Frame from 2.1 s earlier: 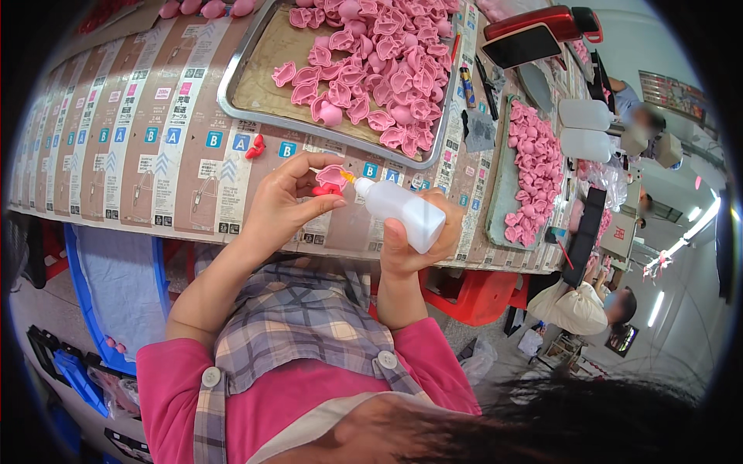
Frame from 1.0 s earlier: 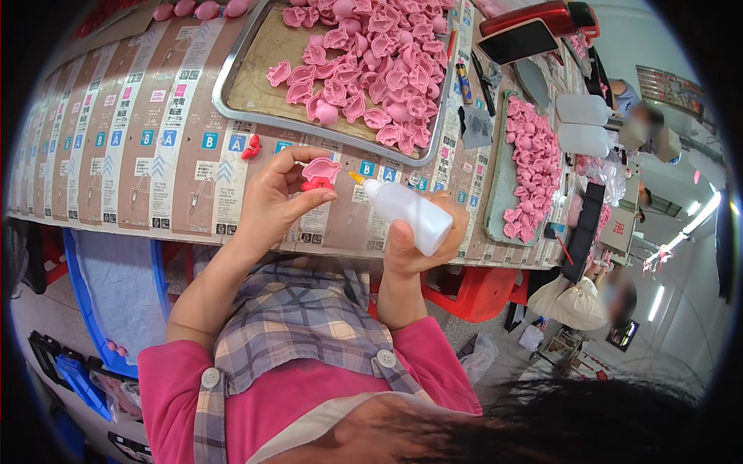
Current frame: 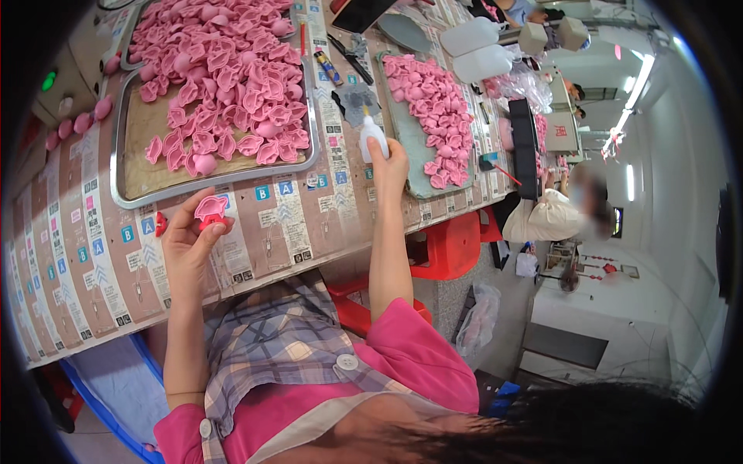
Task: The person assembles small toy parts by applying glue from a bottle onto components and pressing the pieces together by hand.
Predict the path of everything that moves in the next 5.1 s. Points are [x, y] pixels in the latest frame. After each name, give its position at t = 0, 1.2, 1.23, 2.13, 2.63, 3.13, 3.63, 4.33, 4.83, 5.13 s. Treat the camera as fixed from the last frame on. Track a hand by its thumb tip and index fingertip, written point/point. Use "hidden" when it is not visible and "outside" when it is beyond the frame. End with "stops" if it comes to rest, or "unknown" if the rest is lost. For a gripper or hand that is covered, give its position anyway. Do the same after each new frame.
pink toy shell with red feet: [211, 212] [220, 200] [221, 200] [239, 222] [247, 230] [241, 232] [236, 240] [233, 241] [242, 251] [244, 255]
rounded pink shell half: hidden [430, 162] [430, 161] [287, 208] [252, 224] [248, 229] [242, 239] [235, 239] [244, 250] [246, 255]
left hand: [222, 223]/[208, 190] [227, 209]/[217, 181] [228, 209]/[218, 181] [243, 236]/[236, 195] [251, 241]/[243, 202] [248, 242]/[235, 194] [233, 250]/[233, 193] [206, 233]/[245, 211] [220, 246]/[256, 209] [225, 251]/[258, 210]
right hand: [370, 140]/[379, 141] [420, 167]/[428, 157] [424, 165]/[433, 155] [290, 218]/[290, 194] [262, 237]/[253, 207] [256, 244]/[253, 197] [238, 266]/[230, 227] [226, 261]/[230, 225] [236, 271]/[236, 235] [240, 274]/[239, 239]

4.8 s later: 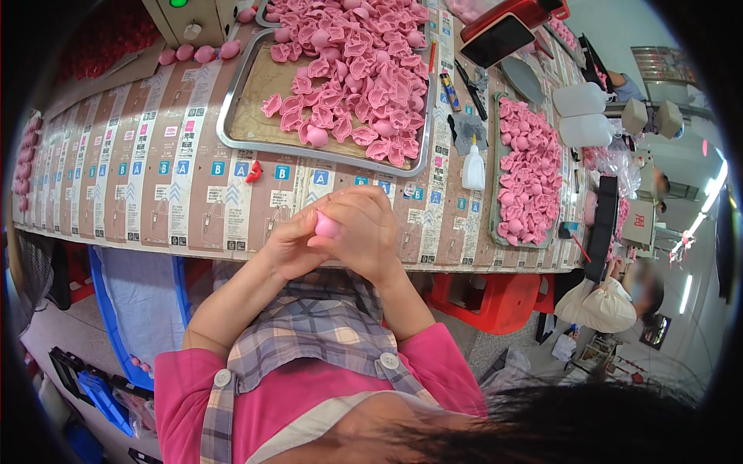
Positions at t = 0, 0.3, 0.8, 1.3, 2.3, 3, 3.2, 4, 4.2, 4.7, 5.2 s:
pink toy shell with red feet: [325, 226] [326, 231] [341, 208] [335, 208] [326, 223] [325, 229] [325, 229] [317, 215] [310, 208] [158, 83] [158, 79]
rounded pink shell half: [327, 226] [328, 231] [342, 215] [337, 215] [334, 222] [333, 224] [333, 223] [318, 213] [311, 206] [158, 83] [158, 79]
left hand: [308, 213]/[350, 195] [312, 219]/[352, 197] [344, 241]/[338, 182] [333, 227]/[330, 194] [328, 236]/[333, 210] [326, 239]/[328, 221] [328, 240]/[328, 221] [319, 230]/[312, 198] [309, 223]/[308, 194] [165, 90]/[159, 77] [186, 76]/[176, 57]
right hand: [313, 241]/[327, 209] [315, 245]/[329, 214] [339, 227]/[351, 198] [340, 216]/[343, 194] [332, 226]/[332, 202] [331, 226]/[322, 202] [332, 226]/[323, 202] [322, 220]/[335, 199] [309, 218]/[323, 201] [341, 199]/[343, 185] [271, 187]/[265, 174]

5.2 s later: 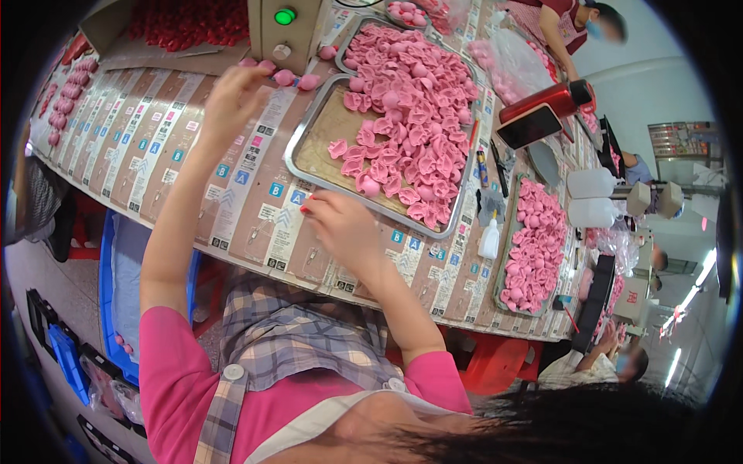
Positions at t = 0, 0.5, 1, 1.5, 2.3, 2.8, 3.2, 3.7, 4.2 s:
white glue bottle with yellow nozzle: [490, 239] [490, 239] [490, 239] [490, 239] [490, 239] [490, 239] [490, 239] [487, 236] [487, 263]
red plastic toy feet: [306, 205] [399, 237] [366, 232] [373, 237] [373, 243] [372, 254] [379, 249] [364, 244] [369, 249]
hollow pink shell half: [338, 148] [333, 148] [359, 229] [364, 232] [370, 242] [364, 252] [375, 241] [368, 233] [374, 238]
left hand: [265, 94]/[259, 72] [336, 157]/[337, 144] [363, 232]/[367, 210] [362, 241]/[367, 222] [362, 247]/[367, 236] [361, 240]/[369, 248] [364, 248]/[373, 230] [365, 250]/[371, 217] [368, 254]/[374, 224]
right hand: [320, 222]/[317, 209] [394, 241]/[399, 234] [365, 241]/[373, 231] [374, 246]/[382, 232] [368, 250]/[372, 233] [367, 260]/[376, 245] [374, 256]/[383, 244] [484, 236]/[496, 242] [479, 269]/[496, 254]

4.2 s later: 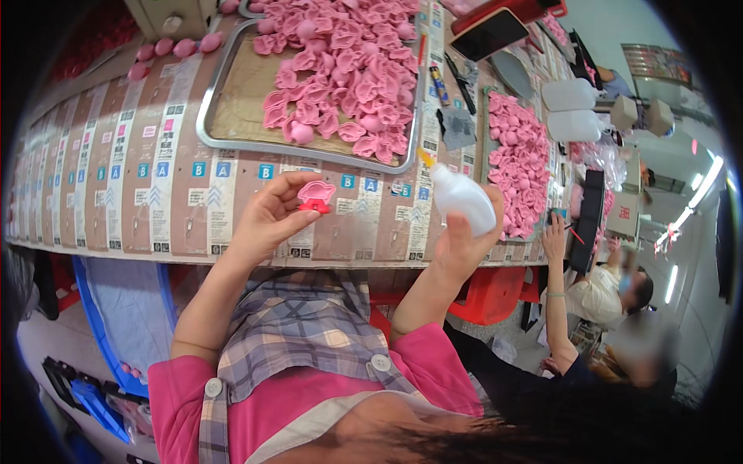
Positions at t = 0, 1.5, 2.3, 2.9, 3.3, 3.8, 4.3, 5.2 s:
white glue bottle with yellow nozzle: [461, 198] [369, 230] [366, 232] [376, 225] [386, 221] [383, 221] [399, 227] [393, 232]
right hand: [453, 209]/[472, 184] [342, 242]/[385, 213] [339, 241]/[380, 214] [352, 233]/[395, 207] [361, 224]/[402, 203] [356, 225]/[404, 202] [378, 233]/[417, 211] [368, 234]/[410, 214]

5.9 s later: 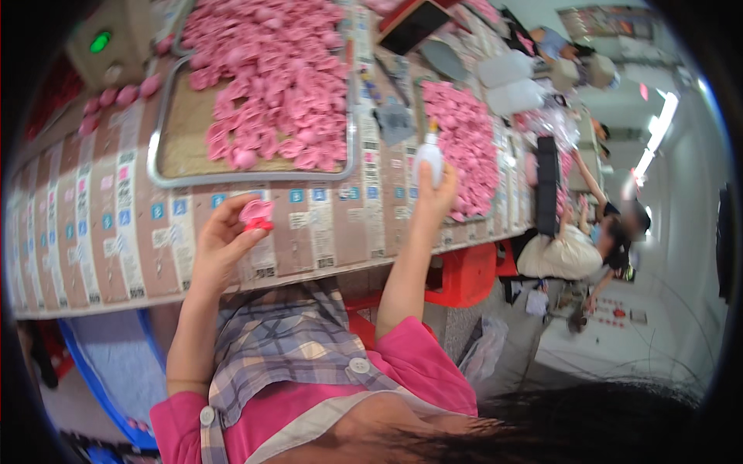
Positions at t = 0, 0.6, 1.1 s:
white glue bottle with yellow nozzle: [428, 160] [403, 156] [403, 156]
red plastic toy feet: [259, 225] [255, 218] [242, 214]
hollow pink shell half: [255, 211] [253, 203] [238, 202]
rounded pink shell half: hidden [440, 144] [310, 219]
left hand: [260, 231]/[254, 196] [255, 221]/[249, 188] [244, 219]/[239, 186]
right hand: [421, 161]/[428, 160] [442, 148]/[449, 140] [321, 215]/[314, 202]

